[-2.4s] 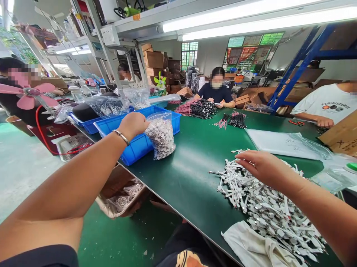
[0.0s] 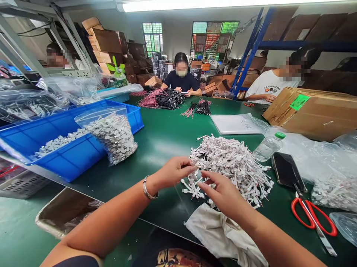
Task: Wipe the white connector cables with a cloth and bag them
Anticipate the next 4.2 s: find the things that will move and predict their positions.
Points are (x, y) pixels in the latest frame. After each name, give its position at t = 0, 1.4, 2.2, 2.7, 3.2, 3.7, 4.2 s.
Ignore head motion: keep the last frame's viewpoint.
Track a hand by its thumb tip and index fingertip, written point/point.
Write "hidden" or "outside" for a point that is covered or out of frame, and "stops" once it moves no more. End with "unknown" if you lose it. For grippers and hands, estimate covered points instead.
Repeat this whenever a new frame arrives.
small bunch of white connector cables: (194, 180) (166, 173) (157, 171) (162, 188) (191, 191) (199, 190) (192, 200)
left hand: (196, 168)/(193, 175) (164, 171)/(166, 171) (149, 166)/(156, 161) (170, 191)/(177, 176) (205, 192)/(208, 188) (207, 177)/(208, 173) (195, 197)/(200, 205)
right hand: (201, 184)/(198, 173) (162, 170)/(162, 167) (154, 169)/(151, 171) (156, 196)/(155, 200) (186, 200)/(187, 208) (193, 193)/(192, 202) (187, 206)/(187, 214)

